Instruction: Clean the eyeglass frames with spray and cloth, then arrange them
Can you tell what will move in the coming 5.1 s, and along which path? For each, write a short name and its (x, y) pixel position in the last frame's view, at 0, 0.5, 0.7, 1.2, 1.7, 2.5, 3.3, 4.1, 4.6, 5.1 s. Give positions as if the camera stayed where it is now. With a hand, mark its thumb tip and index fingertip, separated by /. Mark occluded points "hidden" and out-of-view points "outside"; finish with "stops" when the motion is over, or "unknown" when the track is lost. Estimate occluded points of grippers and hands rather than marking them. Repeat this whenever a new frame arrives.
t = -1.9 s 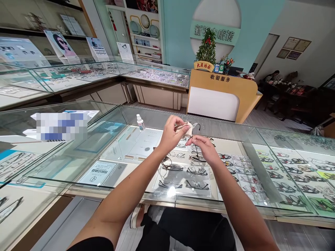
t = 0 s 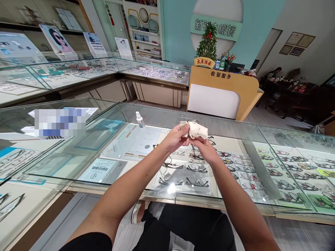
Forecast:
thin-framed eyeglasses: (191, 137) (191, 134) (192, 134) (189, 135) (190, 132) (192, 132) (196, 128) (187, 120) (192, 128) (191, 128)
cream cleaning cloth: (195, 130) (194, 127) (195, 127) (193, 129) (192, 129) (192, 127) (183, 138) (185, 130) (191, 134) (191, 134)
left hand: (190, 125)/(191, 132) (190, 122)/(192, 128) (192, 125)/(192, 129) (190, 122)/(191, 131) (193, 128)/(194, 132) (187, 121)/(190, 129) (182, 125)/(185, 136) (189, 130)/(193, 131) (194, 133)/(196, 134) (198, 135)/(197, 132)
right hand: (189, 141)/(187, 144) (191, 137)/(189, 144) (192, 137)/(189, 144) (189, 139)/(187, 145) (191, 137)/(188, 143) (193, 136)/(189, 142) (197, 142)/(193, 145) (198, 124)/(196, 124) (196, 128)/(195, 131) (196, 129)/(195, 133)

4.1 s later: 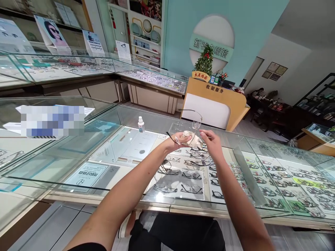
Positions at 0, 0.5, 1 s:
thin-framed eyeglasses: (191, 128) (194, 135) (194, 135)
left hand: (193, 137)/(195, 138) (197, 141)/(197, 142) (200, 142)/(198, 140)
right hand: (201, 133)/(198, 132) (199, 136)/(197, 139) (199, 137)/(197, 140)

